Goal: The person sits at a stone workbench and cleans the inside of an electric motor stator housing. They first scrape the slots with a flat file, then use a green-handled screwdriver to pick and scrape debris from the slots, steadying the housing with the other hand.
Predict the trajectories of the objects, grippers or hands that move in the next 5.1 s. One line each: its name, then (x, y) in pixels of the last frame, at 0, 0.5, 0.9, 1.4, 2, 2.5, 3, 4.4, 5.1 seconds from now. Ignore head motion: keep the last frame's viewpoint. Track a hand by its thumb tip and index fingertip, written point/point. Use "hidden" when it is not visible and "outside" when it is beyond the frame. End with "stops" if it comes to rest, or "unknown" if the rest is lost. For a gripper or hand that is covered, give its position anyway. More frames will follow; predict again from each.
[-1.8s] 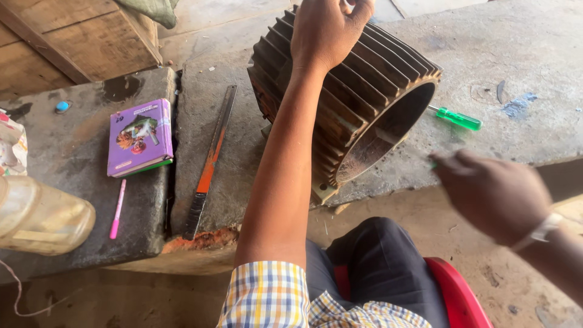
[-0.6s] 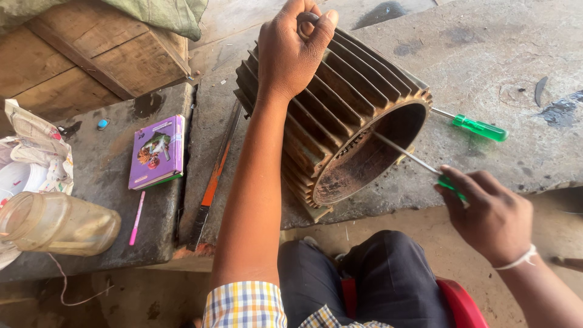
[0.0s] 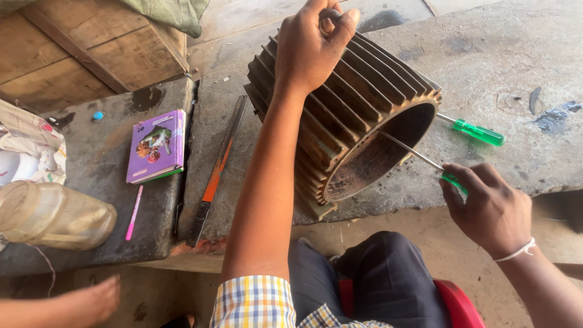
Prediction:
green-handled screwdriver: (434, 165) (422, 169) (411, 154) (417, 158) (418, 156) (412, 150) (416, 152) (420, 160) (420, 156)
left hand: (354, 13)/(340, 24) (356, 12)/(345, 11) (354, 14)/(345, 16) (355, 12)/(346, 7) (355, 12)/(346, 6) (358, 12)/(345, 11) (359, 10)/(348, 2) stops
right hand: (443, 183)/(446, 170) (425, 186)/(429, 175) (421, 175)/(420, 157) (420, 172)/(430, 167) (427, 162)/(435, 158) (413, 168)/(425, 160) (412, 167)/(431, 162) (425, 167)/(435, 161) (423, 165)/(441, 148)

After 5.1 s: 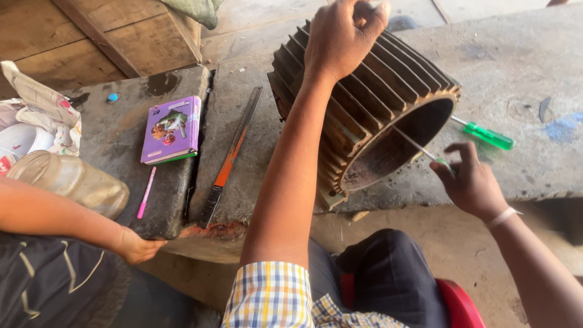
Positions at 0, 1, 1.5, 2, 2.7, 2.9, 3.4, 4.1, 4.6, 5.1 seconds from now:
green-handled screwdriver: (430, 156) (423, 151) (420, 151) (445, 172) (404, 150) (402, 145) (418, 169) (427, 179) (435, 173) (412, 150)
left hand: (385, 9)/(374, 3) (388, 9)/(377, 7) (387, 7)/(375, 6) (390, 9)/(379, 6) (393, 11)/(375, 22) (397, 11)/(379, 20) (394, 8)/(374, 22) (388, 6)/(378, 2) (388, 8)/(379, 3) (384, 9)/(374, 5)
right hand: (433, 165)/(451, 149) (429, 149)/(430, 155) (428, 147)/(433, 153) (449, 189)/(469, 175) (418, 179)/(408, 147) (416, 176)/(405, 144) (429, 197)/(423, 165) (434, 197)/(438, 183) (440, 187)/(443, 175) (423, 179)/(416, 151)

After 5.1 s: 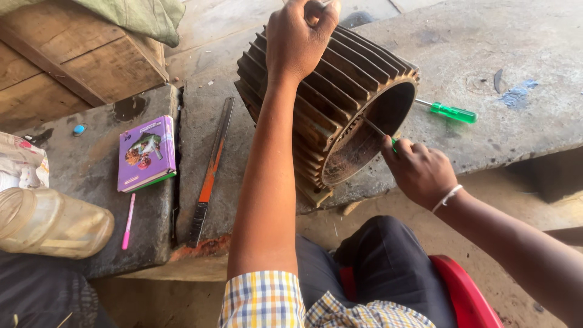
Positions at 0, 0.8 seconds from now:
green-handled screwdriver: (383, 136) (426, 152)
right hand: (398, 161)/(387, 136) (439, 173)/(435, 162)

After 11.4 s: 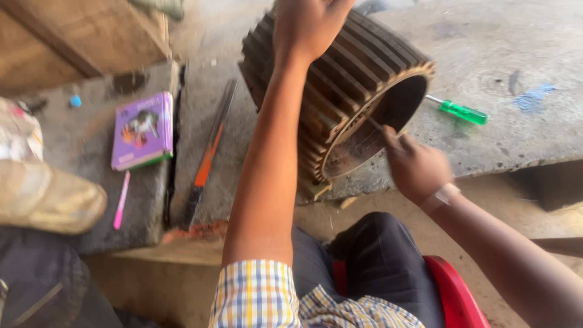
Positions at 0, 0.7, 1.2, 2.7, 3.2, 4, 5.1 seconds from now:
finned metal motor stator housing: hidden (337, 92) (336, 93) (313, 71) (294, 92) stops
green-handled screwdriver: (383, 130) (372, 134) (357, 123) (423, 61) (276, 215) (251, 162) (246, 155)
right hand: (394, 155)/(388, 126) (374, 149)/(370, 128) (361, 142)/(356, 119) (420, 78)/(420, 70) (299, 269)/(290, 233) (338, 245)/(328, 229) (339, 243)/(329, 225)

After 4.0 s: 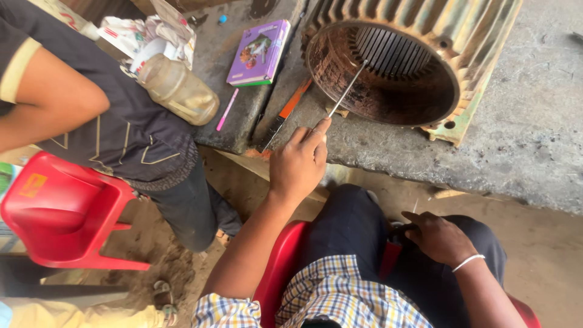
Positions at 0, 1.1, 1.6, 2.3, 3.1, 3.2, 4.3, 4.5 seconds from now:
green-handled screwdriver: (334, 108) (335, 100) (338, 106) (330, 105) (339, 97) (344, 94) (361, 65) (347, 84)
left hand: (322, 139)/(328, 119) (321, 128)/(326, 108) (319, 135)/(327, 112) (314, 134)/(322, 107) (324, 125)/(331, 103) (331, 123)/(337, 102) (354, 82)/(359, 59) (338, 106)/(344, 83)
right hand: (408, 232)/(405, 212) (412, 232)/(410, 208) (413, 228)/(410, 206) (424, 229)/(423, 206) (421, 230)/(422, 208) (421, 231)/(421, 209) (422, 229)/(422, 208) (425, 227)/(426, 206)

